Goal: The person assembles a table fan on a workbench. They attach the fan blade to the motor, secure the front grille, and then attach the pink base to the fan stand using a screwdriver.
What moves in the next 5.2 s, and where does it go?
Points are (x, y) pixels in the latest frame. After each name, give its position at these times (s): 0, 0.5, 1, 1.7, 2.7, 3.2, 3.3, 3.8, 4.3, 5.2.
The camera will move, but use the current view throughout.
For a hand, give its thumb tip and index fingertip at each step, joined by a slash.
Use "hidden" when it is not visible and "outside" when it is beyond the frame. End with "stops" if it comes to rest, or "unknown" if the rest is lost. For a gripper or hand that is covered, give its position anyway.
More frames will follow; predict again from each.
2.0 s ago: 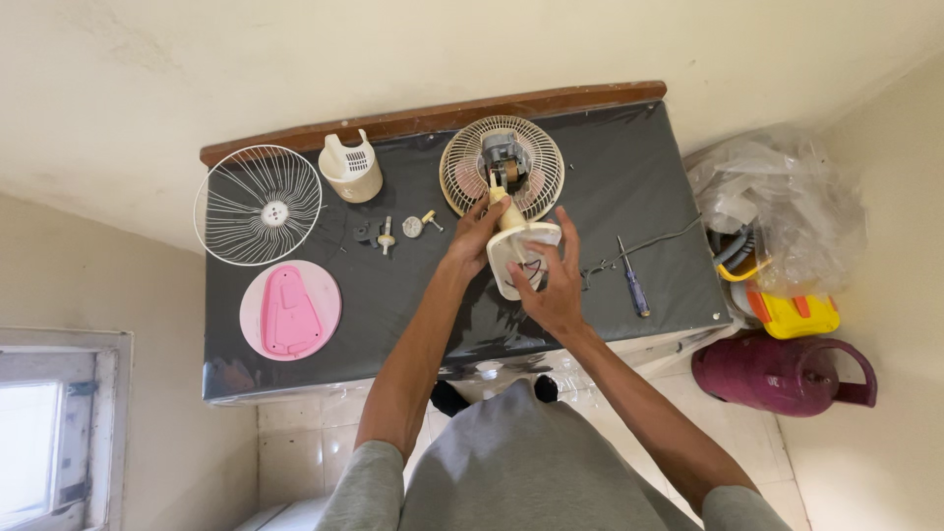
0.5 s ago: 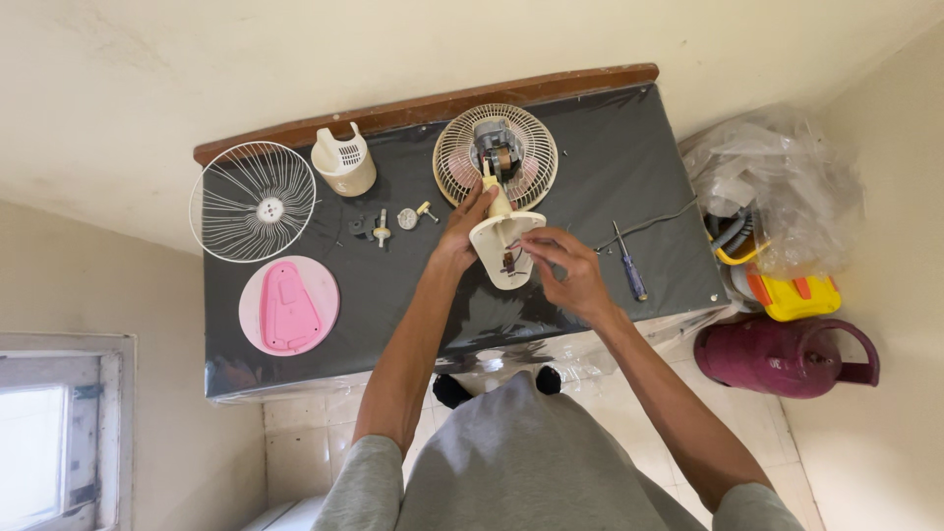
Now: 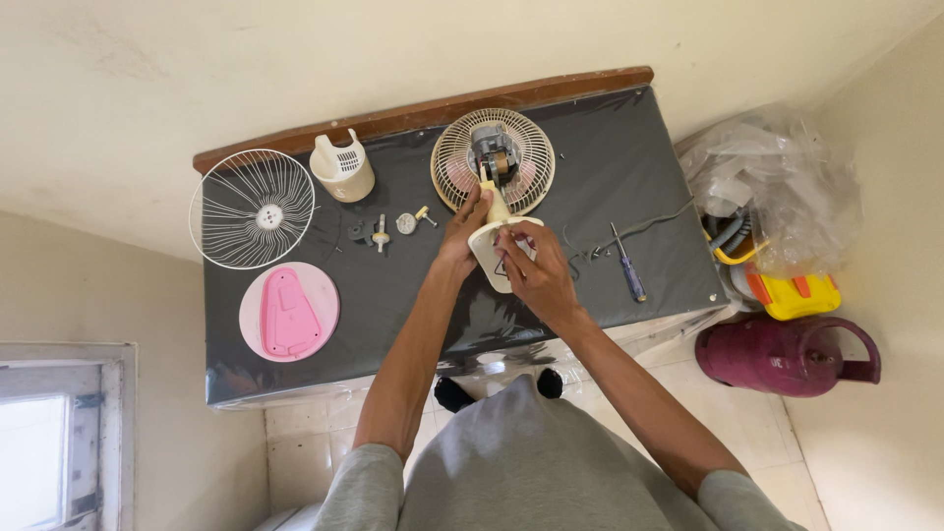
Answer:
left hand: (485, 196)/(481, 187) (493, 268)/(485, 218) (498, 237)/(490, 218) (494, 236)/(491, 212) (493, 256)/(492, 231) (509, 262)/(500, 241) (509, 265)/(501, 239) (506, 263)/(509, 235) (505, 257)/(505, 234) (501, 278)/(495, 233)
right hand: (501, 254)/(499, 229) (510, 255)/(499, 225) (551, 253)/(534, 230) (569, 253)/(566, 248) (512, 268)/(505, 263) (508, 263)/(517, 261) (518, 265)/(523, 267) (537, 280)/(519, 259) (551, 291)/(555, 266) (532, 273)/(520, 260)

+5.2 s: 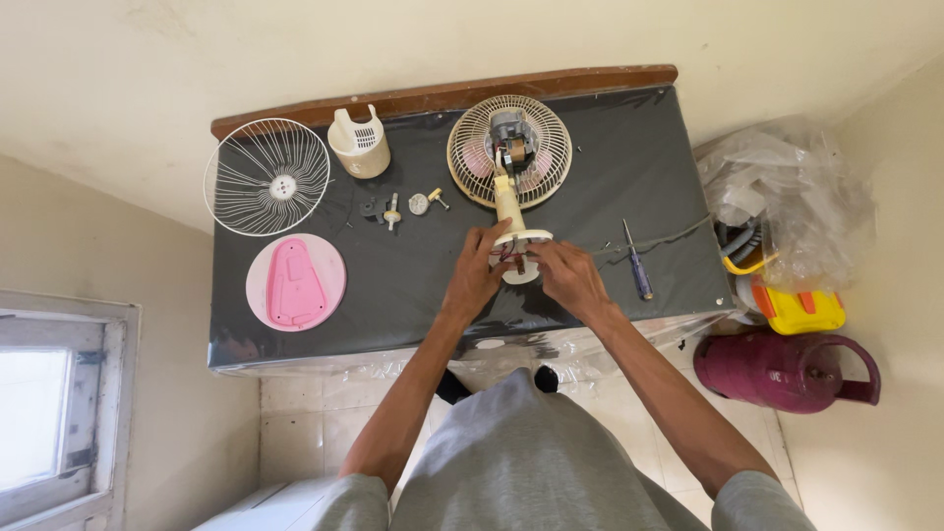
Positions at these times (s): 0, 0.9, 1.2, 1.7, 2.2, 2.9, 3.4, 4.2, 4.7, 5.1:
left hand: (511, 266)/(508, 220) (534, 253)/(525, 228) (527, 248)/(523, 228) (534, 243)/(527, 226) (544, 245)/(529, 224) (547, 248)/(531, 225) (548, 256)/(529, 226) (541, 270)/(527, 235) (503, 267)/(495, 246) (439, 297)/(426, 278)
right hand: (543, 263)/(532, 249) (545, 236)/(528, 229) (535, 233)/(538, 225) (539, 230)/(532, 223) (543, 225)/(535, 218) (560, 232)/(543, 209) (562, 227)/(557, 207) (571, 228)/(562, 214) (582, 229)/(575, 212) (551, 243)/(539, 231)

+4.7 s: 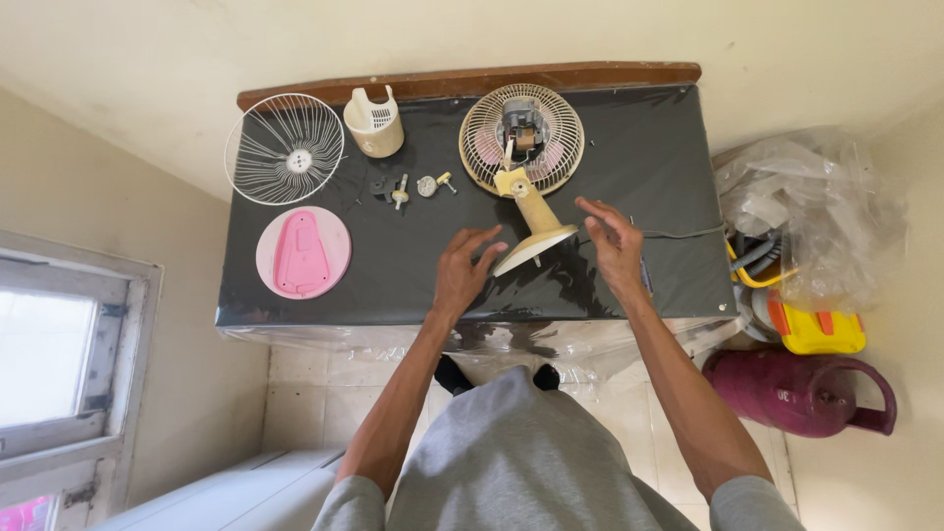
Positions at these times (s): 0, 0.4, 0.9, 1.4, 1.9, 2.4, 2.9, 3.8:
cream table fan body with motor and stand: (518, 174) (518, 174) (518, 174) (518, 174) (518, 174) (518, 174) (518, 174) (560, 168)
round pink fan base: (304, 252) (304, 252) (304, 252) (304, 252) (290, 246) (311, 245) (390, 264) (572, 310)
left hand: (503, 248)/(498, 227) (437, 271)/(426, 251) (300, 291)/(288, 279) (255, 285)/(248, 271) (276, 298)/(261, 250) (258, 271)/(272, 253) (359, 273)/(372, 262) (565, 262)/(568, 233)
right hand: (585, 218)/(581, 201) (550, 227)/(540, 214) (392, 249)/(372, 236) (311, 270)/(294, 257) (328, 277)/(297, 252) (375, 283)/(341, 264) (437, 289)/(425, 267) (626, 319)/(618, 307)

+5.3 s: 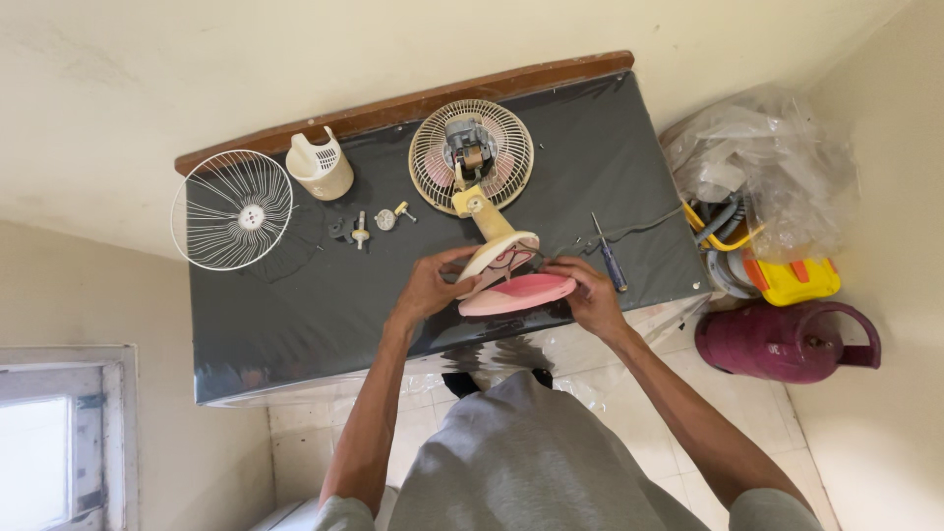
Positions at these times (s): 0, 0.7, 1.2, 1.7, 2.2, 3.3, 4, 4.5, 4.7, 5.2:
round pink fan base: (518, 294) (493, 297) (488, 282) (494, 265) (496, 253) (491, 252) (495, 252) (485, 253) (481, 257) (478, 265)
left hand: (478, 281)/(479, 247) (468, 270)/(470, 241) (461, 268)/(465, 237) (457, 267)/(461, 239) (460, 273)/(463, 240) (451, 269)/(461, 239) (471, 286)/(467, 257) (466, 282)/(462, 260) (461, 277)/(458, 258) (464, 267)/(456, 255)
right hand: (560, 289)/(546, 271) (533, 268)/(521, 250) (531, 255)/(528, 242) (534, 241)/(539, 230) (535, 239)/(540, 232) (534, 234)/(539, 233) (536, 234)/(543, 235) (529, 243)/(541, 225) (524, 246)/(529, 242) (510, 254)/(511, 238)

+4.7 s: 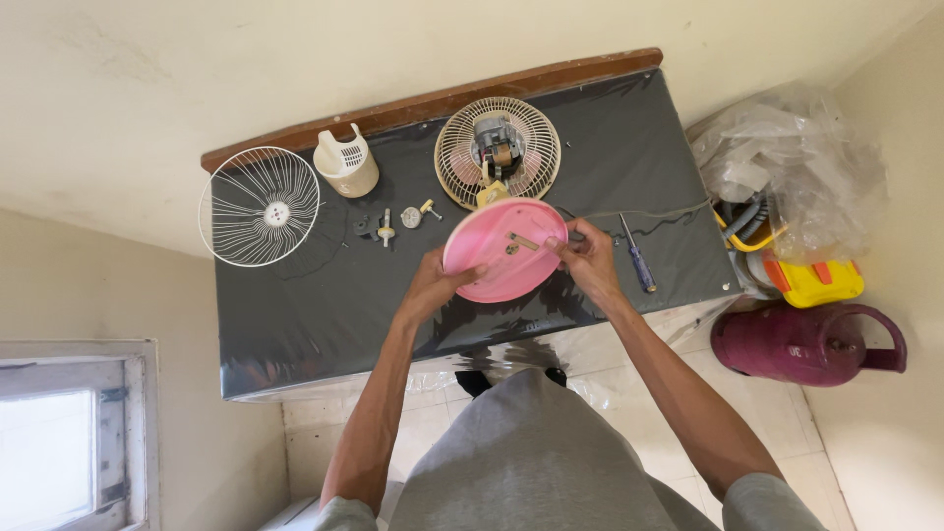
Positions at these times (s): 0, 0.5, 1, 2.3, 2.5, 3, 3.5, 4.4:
cream table fan body with motor and stand: (496, 187) (490, 191) (496, 178) (493, 169) (496, 168) (494, 175) (502, 183) (498, 163)
round pink fan base: (504, 249) (502, 258) (504, 263) (503, 257) (505, 256) (501, 252) (504, 244) (493, 227)
left hand: (485, 269)/(481, 250) (488, 259)/(480, 247) (498, 266)/(497, 230) (499, 257)/(495, 221) (500, 257)/(493, 224) (493, 262)/(479, 234) (493, 246)/(481, 231) (479, 233)/(471, 224)
right hand: (548, 239)/(553, 235) (534, 246)/(535, 231) (521, 261)/(528, 238) (533, 254)/(528, 225) (529, 249)/(525, 226) (532, 245)/(538, 226) (523, 242)/(537, 213) (604, 246)/(607, 233)

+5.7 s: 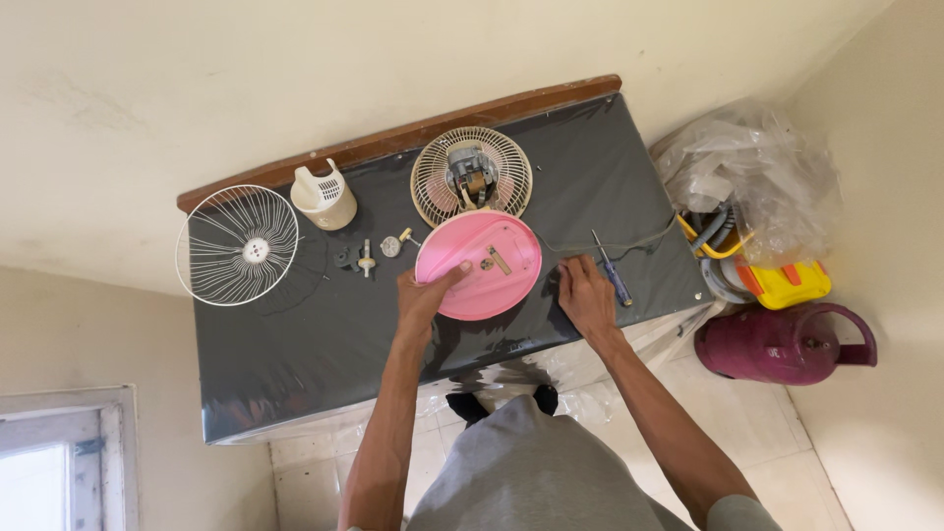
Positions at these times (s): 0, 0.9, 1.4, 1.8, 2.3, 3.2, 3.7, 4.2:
cream table fan body with motor and stand: (474, 202) (463, 185) (462, 183) (465, 186) (463, 185) (464, 186) (470, 189) (474, 193)
left hand: (466, 269)/(460, 260) (466, 251)/(462, 246) (469, 250)/(463, 250) (471, 255)/(464, 250) stops
right hand: (563, 268)/(563, 263) (509, 214)/(504, 203) (508, 215)/(508, 203) (505, 214)/(513, 206) (509, 219)/(508, 207) (505, 217)/(509, 208) (511, 226)/(513, 213) (538, 239)/(543, 227)

